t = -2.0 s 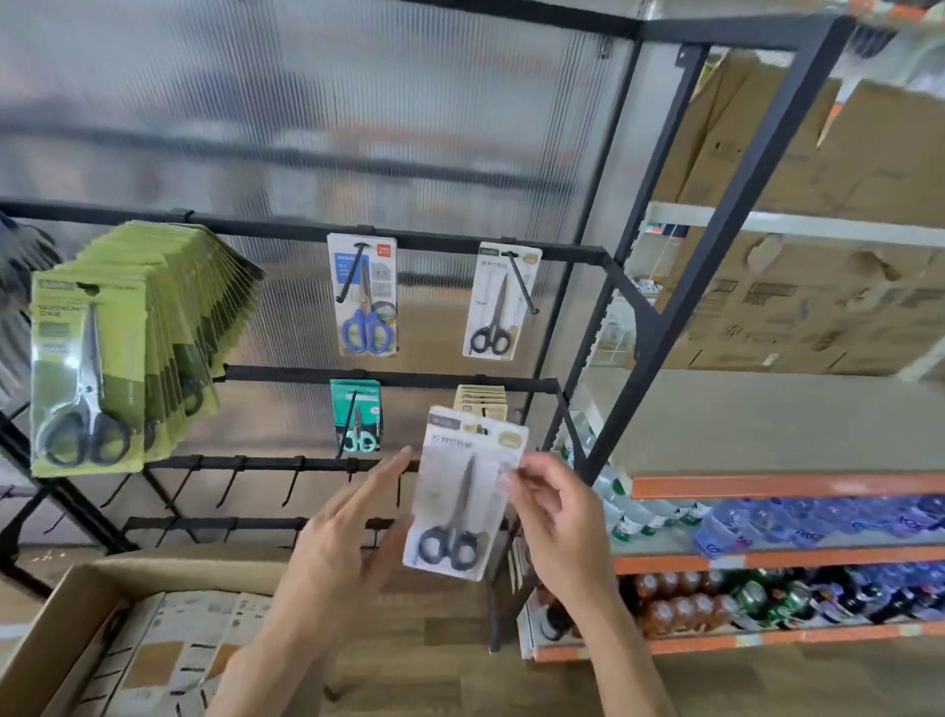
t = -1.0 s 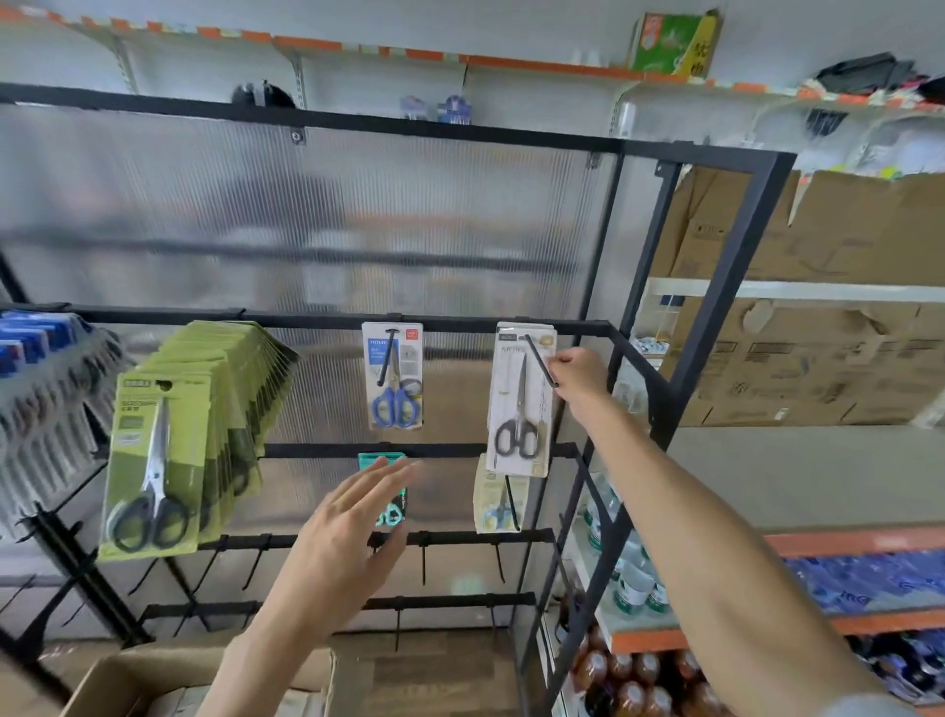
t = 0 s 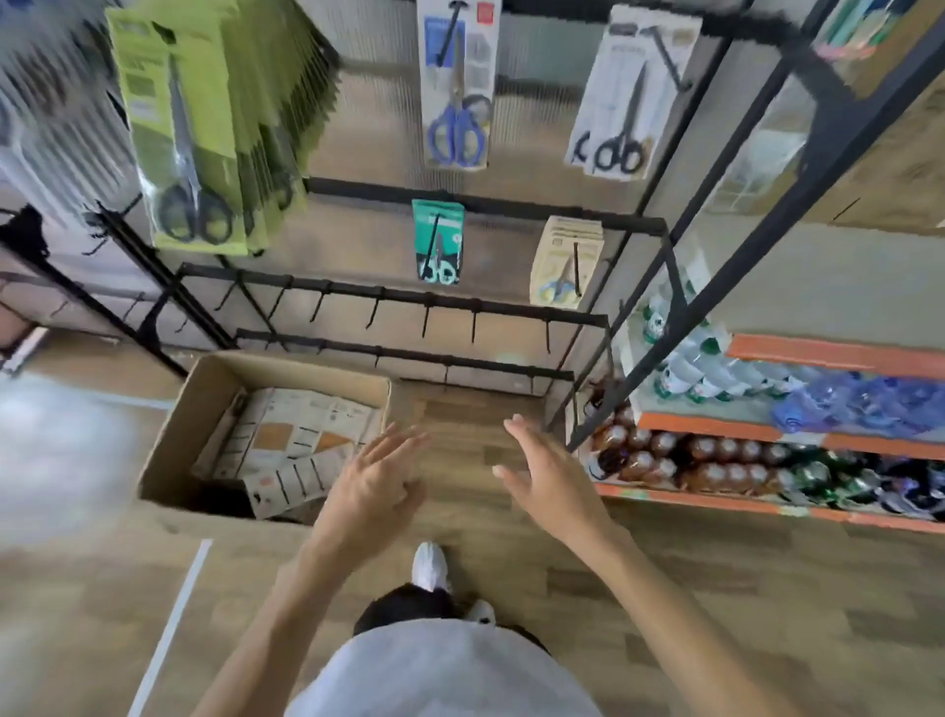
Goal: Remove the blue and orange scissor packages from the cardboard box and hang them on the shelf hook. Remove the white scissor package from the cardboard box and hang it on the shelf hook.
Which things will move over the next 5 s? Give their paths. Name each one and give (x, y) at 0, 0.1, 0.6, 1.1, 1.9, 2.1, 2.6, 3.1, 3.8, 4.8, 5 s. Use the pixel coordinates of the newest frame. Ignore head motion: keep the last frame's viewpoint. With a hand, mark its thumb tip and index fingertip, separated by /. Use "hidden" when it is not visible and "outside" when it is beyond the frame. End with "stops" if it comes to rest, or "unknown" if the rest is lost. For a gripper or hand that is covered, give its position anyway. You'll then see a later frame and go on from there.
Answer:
white and orange scissor package: (300, 479) (300, 479) (300, 479) (300, 479) (303, 462) (251, 448) (250, 456) (256, 456) (185, 463) (470, 235) (531, 191)
white scissor package: (340, 432) (340, 432) (340, 432) (340, 432) (340, 432) (340, 432) (341, 450) (342, 448) (279, 429) (576, 232) (645, 190)
left hand: (419, 488)/(432, 433) (400, 531)/(399, 470) (236, 618)/(232, 566) (204, 533)/(217, 484) (271, 492)/(280, 474) (218, 463)/(222, 460) (209, 492)/(213, 483) (219, 498)/(223, 488) (147, 474)/(149, 473) (448, 194)/(449, 185) (523, 124)/(516, 117)
right hand: (497, 463)/(508, 416) (462, 497)/(469, 446) (310, 571)/(324, 520) (281, 527)/(304, 492) (333, 491)/(336, 473) (324, 489)/(327, 471) (324, 503)/(328, 491) (322, 498)/(327, 492) (293, 397)/(300, 402) (624, 125)/(624, 147) (704, 54)/(703, 81)

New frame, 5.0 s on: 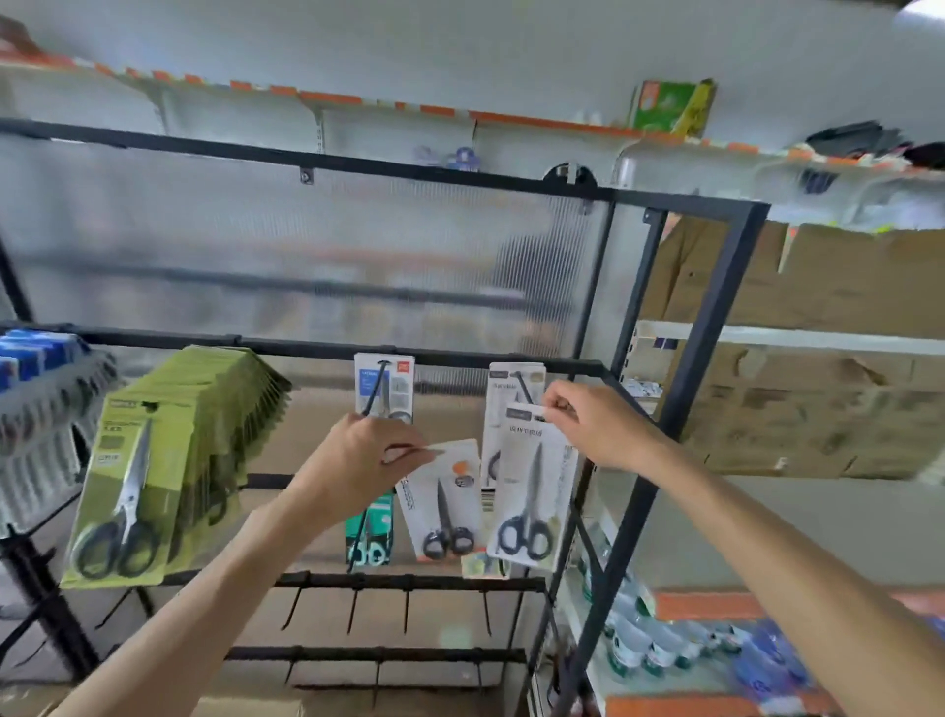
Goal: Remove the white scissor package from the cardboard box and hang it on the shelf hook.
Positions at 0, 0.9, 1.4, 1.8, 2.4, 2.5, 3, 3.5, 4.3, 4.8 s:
white and orange scissor package: (440, 501) (431, 517) (423, 502) (450, 492) (529, 515) (526, 502) (505, 444) (510, 434) (510, 434) hidden
white scissor package: (533, 486) (523, 431) (516, 424) (535, 385) (535, 385) (535, 385) hidden hidden hidden hidden
left hand: (429, 457)/(423, 451) (446, 454)/(436, 455) (438, 444)/(432, 444) (467, 432)/(454, 432) (511, 442)/(529, 410) (508, 443)/(526, 412) (471, 440)/(494, 410) (411, 563)/(432, 531) outside outside
right hand: (546, 406)/(550, 421) (529, 370)/(525, 382) (509, 358)/(509, 346) (493, 436)/(486, 440) (559, 411)/(558, 423) (553, 403)/(551, 412) (542, 374)/(542, 387) (502, 513)/(513, 497) outside/(287, 708) outside

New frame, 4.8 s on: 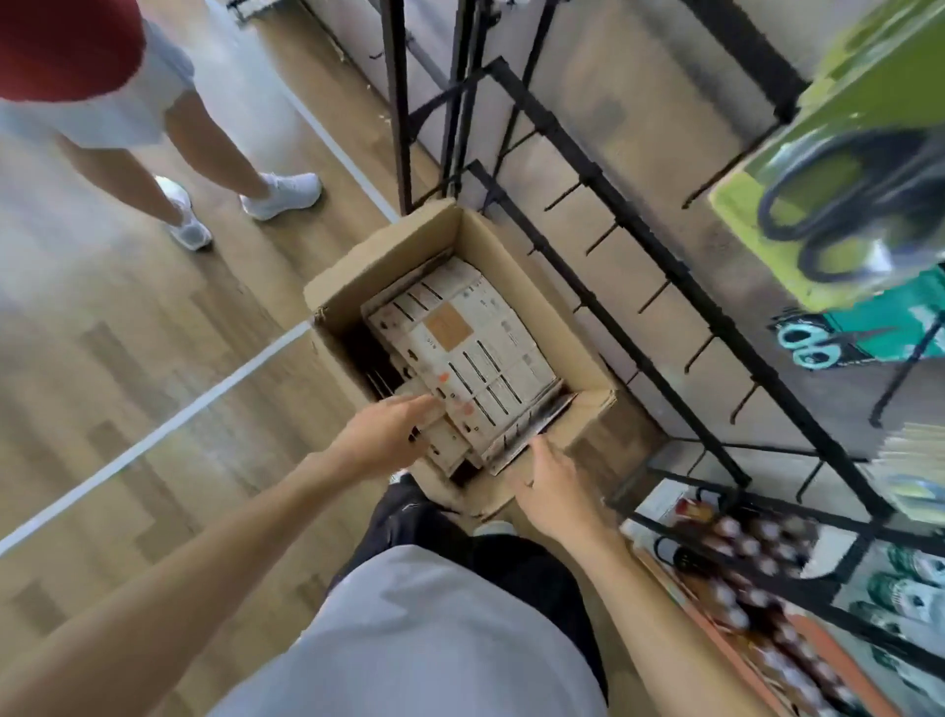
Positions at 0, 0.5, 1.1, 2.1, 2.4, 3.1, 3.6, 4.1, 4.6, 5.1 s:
white and orange scissor package: (477, 367) (477, 367) (477, 367) (469, 378) (471, 378) (491, 355) (461, 331) (506, 395) (771, 498) outside
white and orange scissor package: (499, 402) (499, 402) (499, 402) (499, 402) (508, 395) (502, 396) (540, 359) (659, 468) outside hidden
left hand: (423, 435)/(443, 400) (415, 410)/(436, 378) (430, 406)/(439, 387) (418, 399)/(422, 389) (420, 400)/(427, 383) (463, 367)/(460, 360) (454, 286)/(460, 281) (525, 342)/(524, 336) (913, 489)/(916, 487) outside
right hand: (512, 464)/(529, 436) (480, 434)/(486, 419) (487, 446)/(489, 432) (481, 435)/(481, 430) (471, 432)/(474, 430) (479, 423)/(483, 423) (608, 347)/(601, 348) (768, 425)/(754, 419) outside unknown

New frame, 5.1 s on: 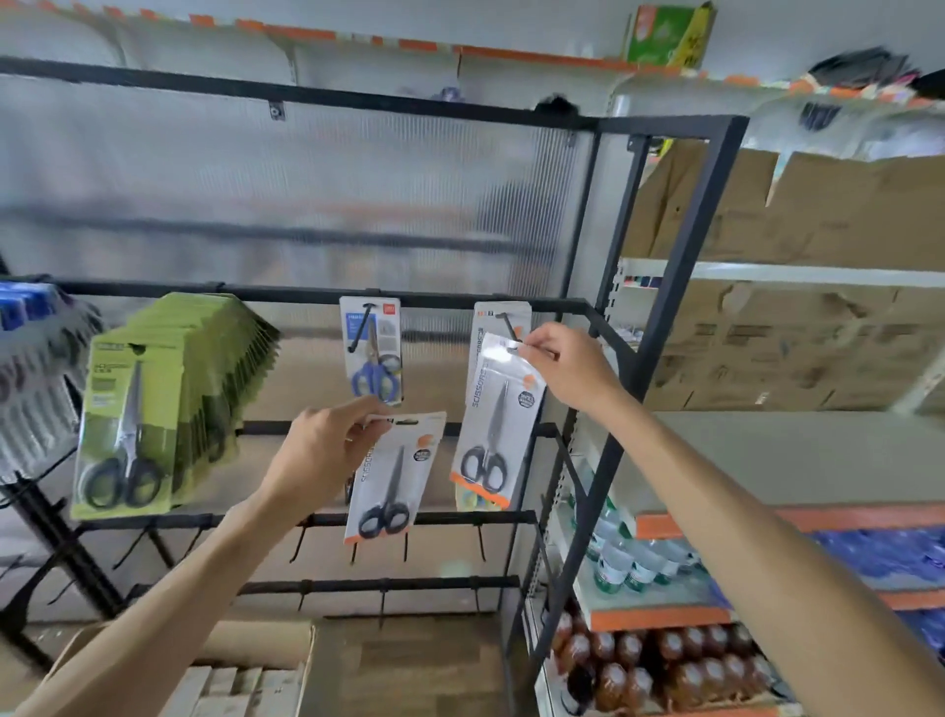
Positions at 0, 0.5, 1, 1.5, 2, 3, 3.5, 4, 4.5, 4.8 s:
white and orange scissor package: (394, 476) (388, 461) (362, 485) (390, 545) (512, 472) (494, 356) stops
white and orange scissor package: (499, 418) (507, 387) (503, 348) (503, 348) (503, 348) hidden hidden hidden hidden hidden
left hand: (383, 425)/(385, 421) (381, 407)/(381, 398) (346, 440)/(350, 431) (381, 498)/(384, 489) (431, 482)/(436, 418) (365, 532)/(374, 469) outside outside outside outside
right hand: (523, 347)/(523, 344) (518, 321)/(513, 325) (522, 329)/(531, 369) (432, 507)/(430, 484) (539, 384)/(528, 387) (517, 368)/(530, 366) (397, 709)/(402, 658) outside outside outside

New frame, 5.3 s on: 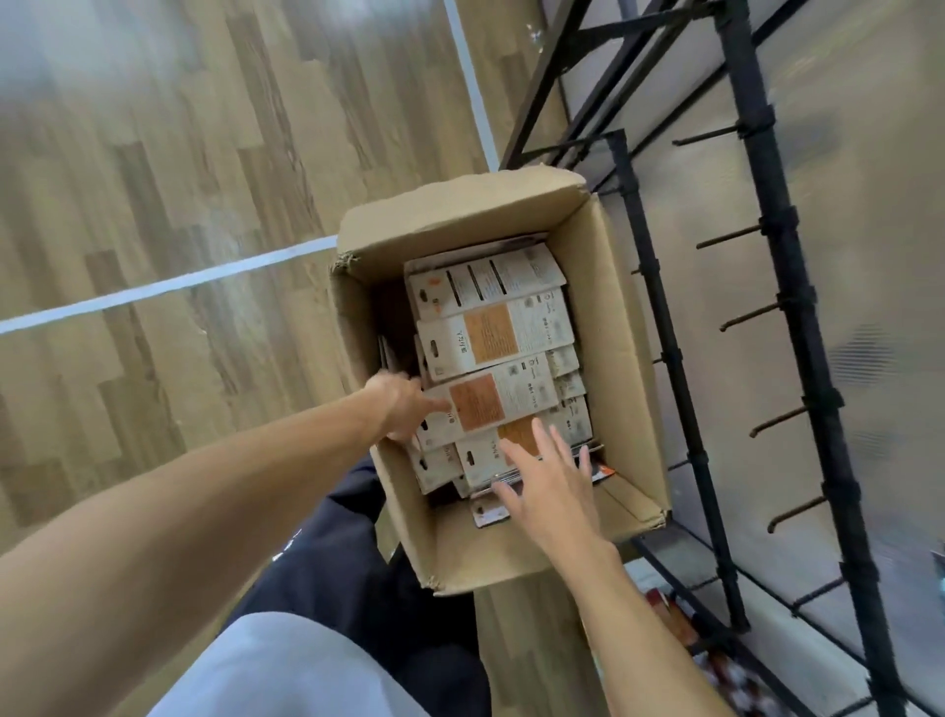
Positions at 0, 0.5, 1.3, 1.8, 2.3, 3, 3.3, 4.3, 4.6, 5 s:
white scissor package: (483, 399) (501, 405) (413, 318) (386, 318) (437, 422) outside hidden hidden hidden hidden
white scissor package: (495, 331) (495, 331) (495, 331) (469, 336) (525, 548) hidden hidden hidden hidden hidden
left hand: (411, 434)/(454, 397) (426, 421)/(470, 409) (361, 344)/(375, 331) (354, 300)/(350, 305) (410, 389)/(392, 386) outside unknown
right hand: (494, 478)/(504, 433) (488, 487)/(499, 446) (463, 391)/(460, 321) (494, 353)/(489, 341) (624, 480)/(599, 504) unknown

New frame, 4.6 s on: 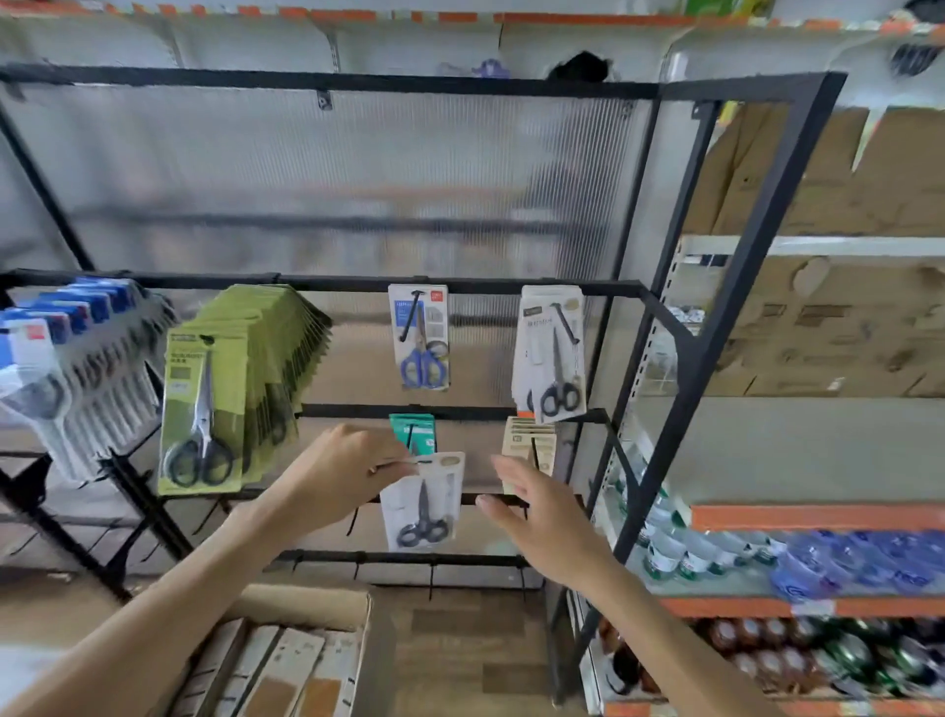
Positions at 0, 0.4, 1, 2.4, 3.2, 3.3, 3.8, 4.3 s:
white scissor package: (422, 501) (467, 522) (581, 433) (545, 355) (548, 354) (548, 354) hidden hidden
left hand: (414, 464)/(407, 464) (466, 470)/(447, 468) (529, 450)/(544, 399) (537, 363)/(525, 294) (420, 590)/(430, 527) (371, 684)/(383, 608) outside outside
right hand: (480, 495)/(490, 454) (496, 474)/(498, 488) (601, 341)/(601, 363) (569, 307)/(585, 340) (521, 552)/(522, 517) (495, 599)/(493, 556) outside outside

